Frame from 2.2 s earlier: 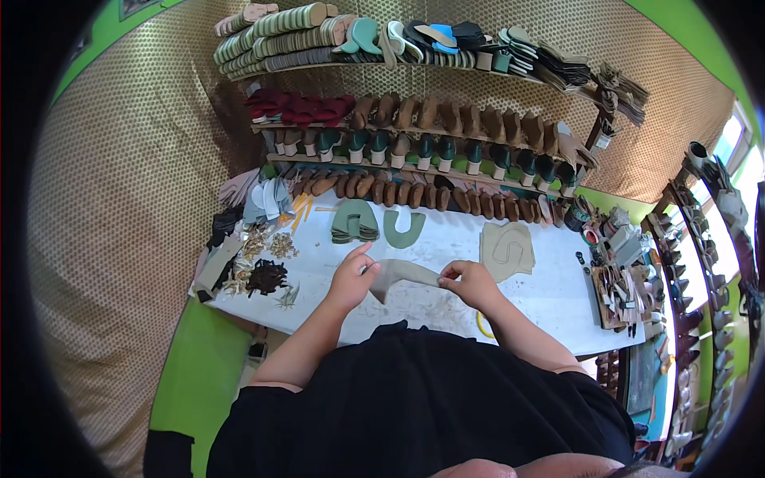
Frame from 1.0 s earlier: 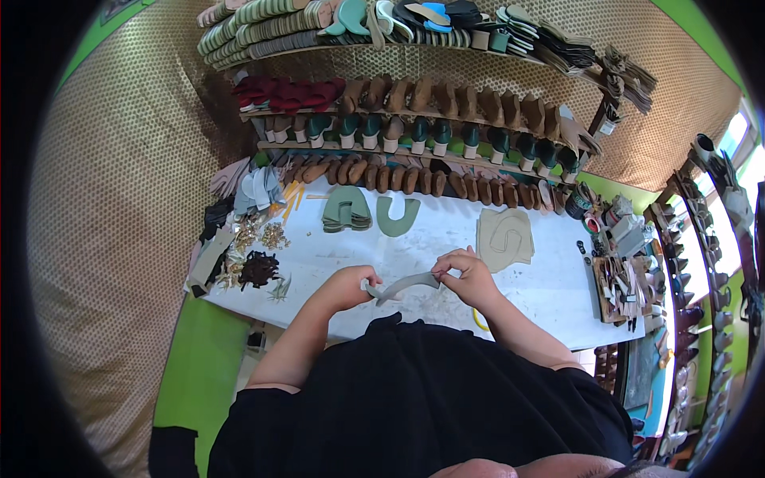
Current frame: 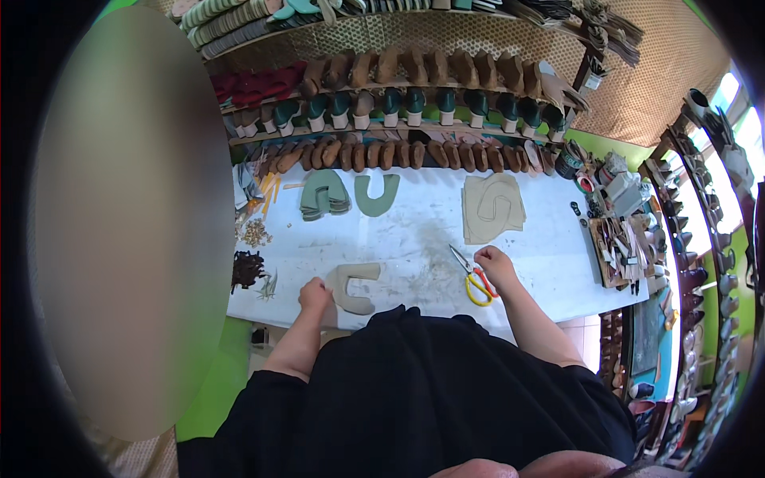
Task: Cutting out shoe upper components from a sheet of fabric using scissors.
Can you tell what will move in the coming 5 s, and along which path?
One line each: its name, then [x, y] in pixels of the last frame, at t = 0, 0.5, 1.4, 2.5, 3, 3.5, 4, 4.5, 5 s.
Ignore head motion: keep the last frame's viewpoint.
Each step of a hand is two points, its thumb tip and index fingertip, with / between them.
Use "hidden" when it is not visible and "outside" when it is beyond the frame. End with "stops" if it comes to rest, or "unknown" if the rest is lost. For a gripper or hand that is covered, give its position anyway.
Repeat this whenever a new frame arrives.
U-shaped beige fabric piece: [338, 284] [356, 286] stops
U-shaped green and beige fabric piece: [375, 204] [375, 204] [375, 204] [385, 187] [383, 195] [406, 184] [399, 192] stops
left hand: [331, 291]/[322, 284] [364, 294]/[358, 269] [362, 287]/[358, 263] [373, 209]/[373, 204] [372, 221]/[377, 215] [403, 192]/[405, 187] [387, 201]/[386, 180] [382, 204]/[381, 191] [382, 200]/[378, 192]
right hand: [476, 258]/[477, 259] [482, 300]/[493, 275] [483, 301]/[480, 277] [482, 306]/[481, 282] unknown

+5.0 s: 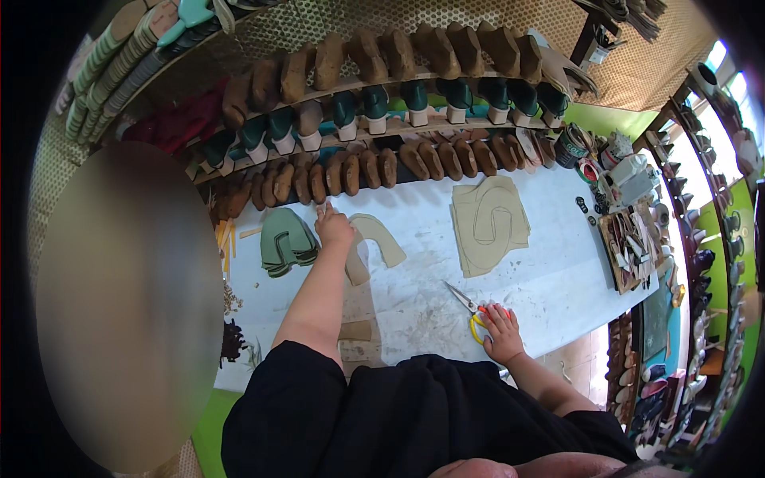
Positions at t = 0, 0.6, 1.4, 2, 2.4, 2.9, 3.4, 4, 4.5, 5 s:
U-shaped beige fabric piece: [355, 335] [355, 335] [355, 335] [355, 335] [355, 335] [355, 335] [338, 340] [337, 329] [325, 334] [315, 330]
U-shaped green and beige fabric piece: [372, 229] [366, 227] [356, 230] stops
left hand: [350, 230]/[344, 221] [352, 227]/[341, 209] [336, 355]/[316, 336] [349, 367]/[326, 348] [339, 363]/[322, 341] [328, 354]/[310, 332] [337, 353]/[316, 335] [335, 341]/[321, 333] [317, 344]/[311, 341] [344, 362]/[335, 342]
right hand: [487, 338]/[483, 315] [487, 338]/[483, 314] [484, 331]/[480, 307] [481, 319]/[480, 295] [484, 319]/[488, 294] [478, 325]/[486, 296] [482, 332]/[490, 304] [479, 332]/[488, 306] stops

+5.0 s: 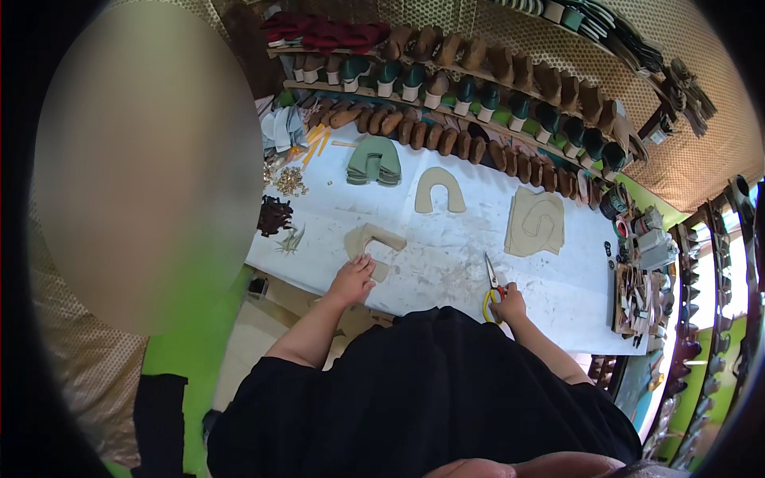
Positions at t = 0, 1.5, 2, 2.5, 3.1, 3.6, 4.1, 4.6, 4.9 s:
U-shaped beige fabric piece: [363, 241] [367, 269] stops
scissors with yellow and red handles: [494, 286] [474, 293] [434, 314] [418, 326] [412, 325] stops
left hand: [371, 282]/[373, 260] [382, 302]/[382, 295] [379, 306]/[387, 295] [371, 310]/[383, 301] [374, 314]/[383, 303] [376, 315]/[383, 304] stops
right hand: [490, 307]/[507, 290] [474, 302]/[475, 297] [433, 312]/[431, 320] [417, 330]/[418, 333] [411, 326]/[410, 335] stops

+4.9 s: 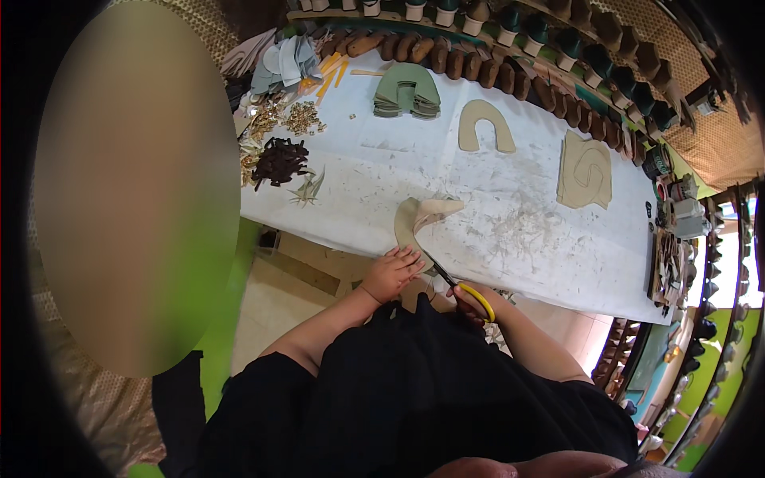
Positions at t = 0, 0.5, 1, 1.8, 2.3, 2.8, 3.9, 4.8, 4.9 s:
scissors with yellow and red handles: [455, 286] [454, 287] [449, 286] [447, 286] [446, 289] [443, 286] stops
right hand: [456, 286]/[451, 298] [453, 291]/[453, 301] [444, 290]/[450, 299] [442, 292]/[448, 297] [441, 295]/[449, 298] [437, 292]/[445, 294] stops

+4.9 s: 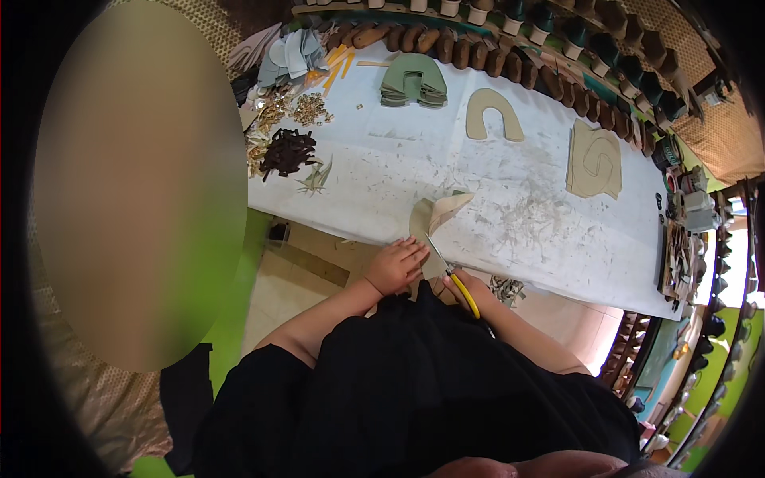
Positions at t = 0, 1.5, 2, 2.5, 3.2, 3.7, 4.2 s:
left hand: [421, 270]/[431, 253] [419, 268]/[428, 257] [418, 243]/[417, 210] [412, 215]/[402, 213] [408, 224]/[410, 203] [413, 256]/[421, 248] [413, 257]/[422, 247]

